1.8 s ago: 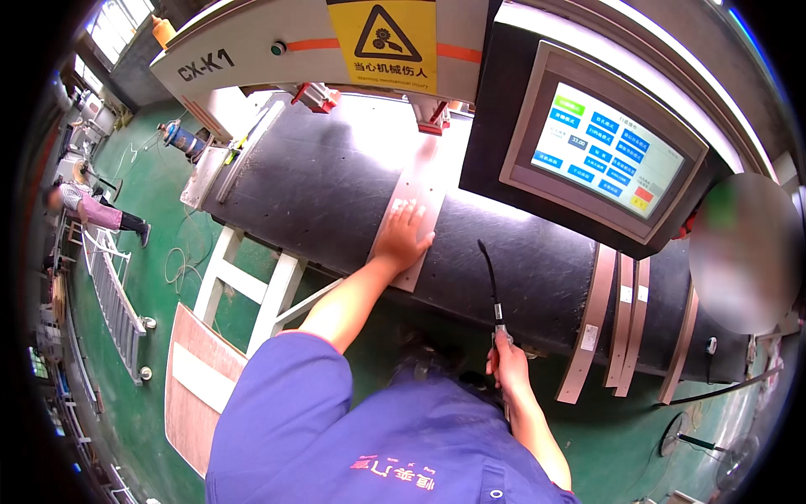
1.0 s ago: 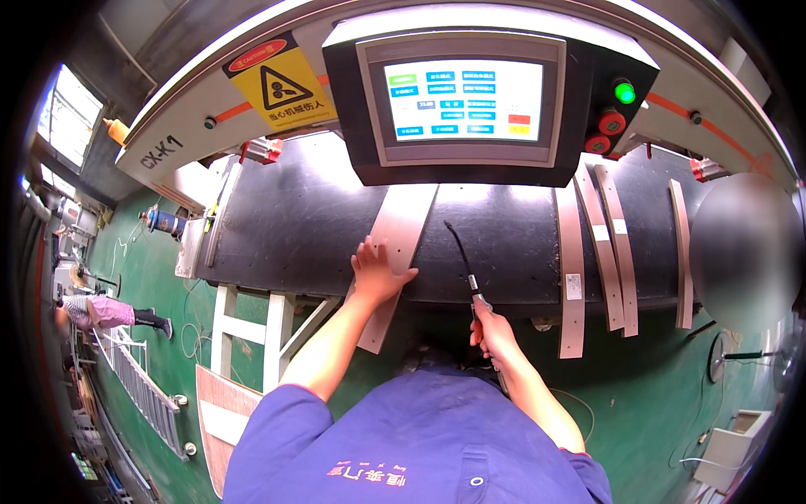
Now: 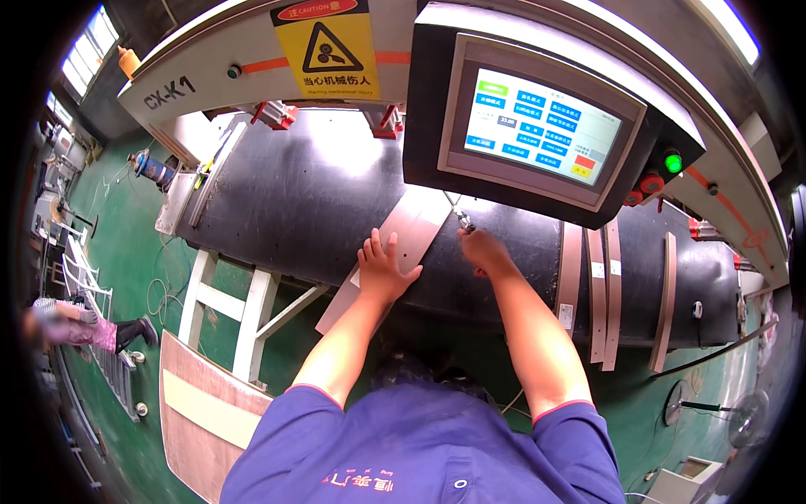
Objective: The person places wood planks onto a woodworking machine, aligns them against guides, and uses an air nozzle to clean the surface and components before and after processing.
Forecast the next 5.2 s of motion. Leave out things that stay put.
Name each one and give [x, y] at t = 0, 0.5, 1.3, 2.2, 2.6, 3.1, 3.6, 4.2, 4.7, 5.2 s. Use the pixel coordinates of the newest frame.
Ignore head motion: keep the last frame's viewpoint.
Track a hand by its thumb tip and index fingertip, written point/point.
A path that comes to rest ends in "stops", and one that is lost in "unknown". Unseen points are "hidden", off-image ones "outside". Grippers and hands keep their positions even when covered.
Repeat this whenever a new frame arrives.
air blow gun with long black nozzle: [463, 220] [464, 216] [482, 226] [482, 221] [483, 228] [449, 241] [476, 300] [430, 307] [417, 299] [463, 310]
drilled wood plank with printed label: [395, 227] [395, 221] [397, 221] [400, 217] [399, 219] [394, 219] [393, 216] [382, 254] [395, 257] [384, 247]
drilled wood plank: [417, 237] [417, 231] [419, 233] [423, 229] [422, 231] [418, 231] [418, 232] [404, 267] [418, 264] [425, 270]
left hand: [415, 267]/[391, 233] [415, 266]/[391, 233] [414, 267]/[390, 232] [413, 265]/[389, 231] [412, 265]/[389, 232] [409, 264]/[386, 231] [402, 263]/[379, 228] [361, 307]/[347, 292] [385, 302]/[388, 294] [362, 288]/[388, 293]
right hand: [461, 229]/[467, 249] [464, 229]/[473, 237] [480, 241]/[493, 250] [488, 240]/[492, 245] [482, 242]/[491, 251] [451, 253]/[461, 260] [470, 317]/[472, 326] [411, 329]/[423, 335] [400, 329]/[412, 322] [428, 331]/[441, 324]

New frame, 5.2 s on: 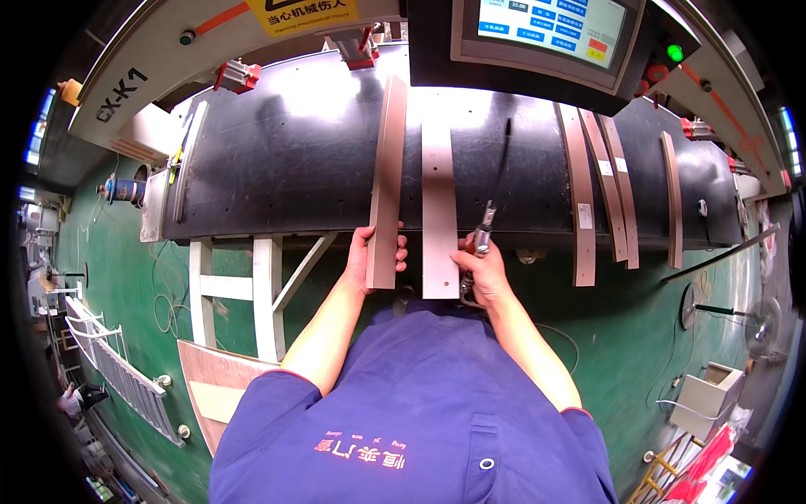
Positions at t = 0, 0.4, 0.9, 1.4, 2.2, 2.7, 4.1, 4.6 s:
air blow gun with long black nozzle: [486, 224] [564, 242] [642, 310] [682, 287] [659, 254] [654, 243] [622, 270] [590, 294]
drilled wood plank with printed label: [388, 176] [404, 175] [506, 186] [631, 202] [640, 188] [646, 192] stops
drilled wood plank: [438, 189] [490, 211] [612, 245] [669, 238] [660, 205] [661, 200] [667, 198] [667, 198]
wood plank with white label: [581, 192] [581, 192] [581, 192] [581, 192] [581, 192] [581, 192] [582, 224] [542, 277]
left hand: [374, 224]/[402, 224] [400, 201]/[412, 213] [480, 250]/[462, 235] [615, 247]/[586, 230] [633, 237]/[617, 211] [636, 248]/[626, 216] [558, 227]/[575, 228] [530, 252]/[558, 255]
right hand: [454, 253]/[466, 244] [507, 265]/[524, 257] [596, 303]/[611, 302] [653, 283]/[662, 285] [643, 253]/[646, 254] [643, 248]/[649, 250] [607, 287]/[612, 287] [566, 315]/[573, 312]

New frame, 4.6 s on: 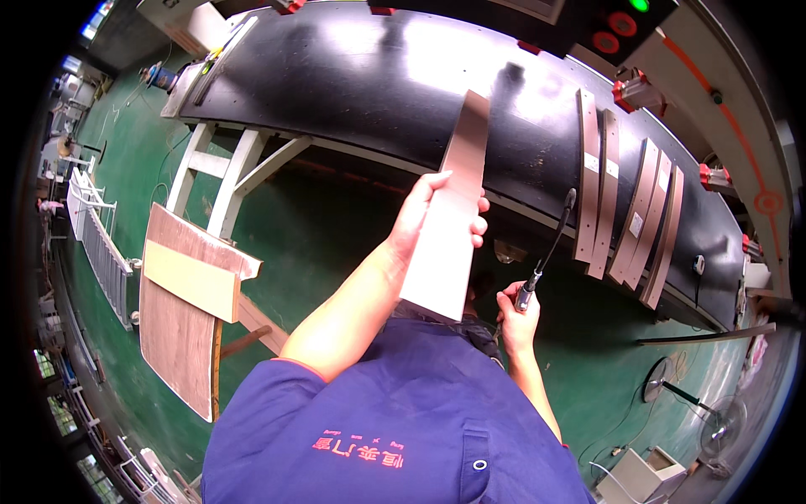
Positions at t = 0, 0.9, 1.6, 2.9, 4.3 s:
air blow gun with long black nozzle: [533, 280] [460, 216] hidden [472, 205] [358, 117]
wood plank with white label: [453, 202] [411, 159] hidden [476, 135] [364, 65]
left hand: [446, 172]/[484, 194] [426, 203]/[396, 171] [375, 392]/[377, 396] [380, 401]/[383, 403] [349, 167]/[353, 124]
right hand: [499, 292]/[507, 292] [424, 253]/[430, 238] [462, 177]/[468, 171] [455, 229]/[460, 233] [363, 138]/[382, 109]

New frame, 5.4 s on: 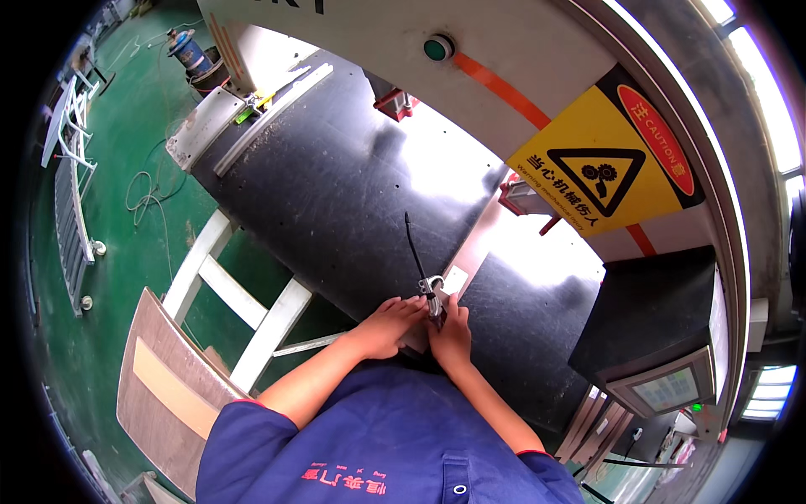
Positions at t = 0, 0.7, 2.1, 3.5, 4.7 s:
air blow gun with long black nozzle: [428, 290] [432, 289] [435, 282] [443, 281] [449, 318]
wood plank with white label: [469, 256] [467, 257] [473, 261] [471, 256] [474, 273]
right hand: [431, 323]/[456, 294] [431, 319]/[456, 291] [435, 318]/[456, 288] [440, 315]/[461, 285] [448, 354]/[462, 334]

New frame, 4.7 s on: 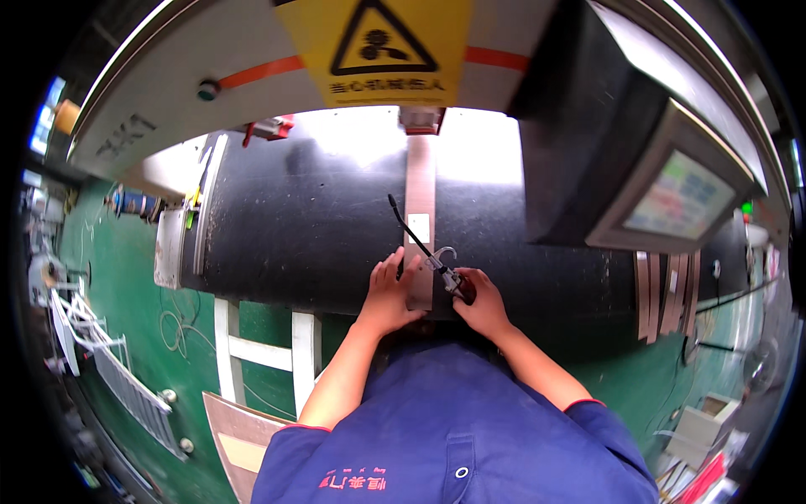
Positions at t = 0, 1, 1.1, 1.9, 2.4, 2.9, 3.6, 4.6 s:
air blow gun with long black nozzle: [438, 265] [529, 322] [534, 320] [395, 240] [297, 182] [286, 193] [425, 248] [517, 335]
wood plank with white label: [419, 212] [415, 212] [411, 208] [417, 173] [418, 180] [421, 184] [421, 190] [417, 197]
left hand: [419, 311]/[417, 259] [405, 303]/[413, 258] [404, 299]/[410, 254] [403, 253]/[400, 236] [437, 252]/[425, 222] [434, 253]/[420, 225] stops
right hand: [458, 298]/[460, 272] [521, 346]/[522, 328] [525, 343]/[523, 327] [397, 280]/[416, 276] [299, 216]/[324, 224] [277, 223]/[291, 230] [431, 278]/[432, 289] [511, 353]/[511, 362]

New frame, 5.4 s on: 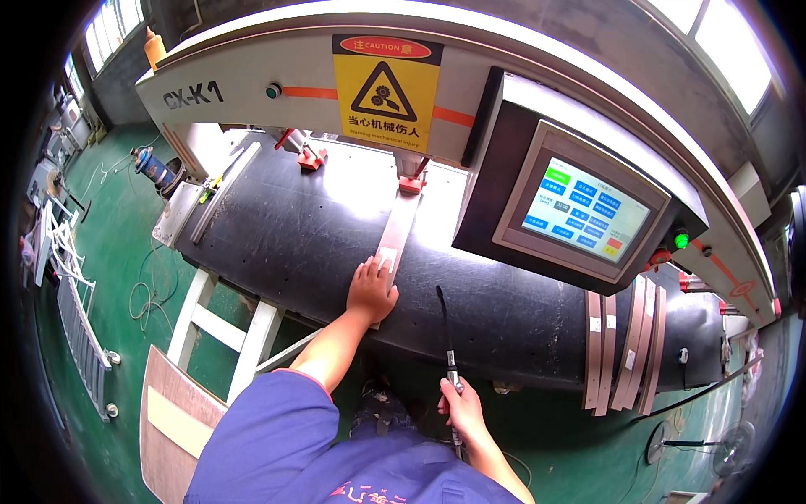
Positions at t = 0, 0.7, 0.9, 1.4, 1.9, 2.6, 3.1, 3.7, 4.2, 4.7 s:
air blow gun with long black nozzle: [452, 365] [451, 361] [452, 361] [458, 367] [453, 372] [450, 371] [451, 372] [448, 378] [449, 386] [465, 400]
wood plank with white label: [394, 238] [394, 240] [394, 240] [392, 242] [393, 242] [394, 242] [393, 241] [390, 245] [393, 269] [368, 265]
left hand: [392, 287]/[387, 259] [393, 287]/[387, 259] [392, 287]/[387, 260] [391, 286]/[386, 259] [391, 286]/[386, 259] [392, 286]/[387, 259] [392, 286]/[387, 259] [390, 293]/[385, 265] [383, 307]/[408, 291] [400, 265]/[385, 244]
right hand: [442, 380]/[442, 392] [442, 376]/[441, 389] [442, 376]/[442, 390] [448, 381]/[447, 396] [443, 386]/[443, 399] [440, 385]/[440, 399] [441, 387]/[442, 400] [439, 394]/[438, 406] [441, 401]/[439, 412] [455, 414]/[454, 424]

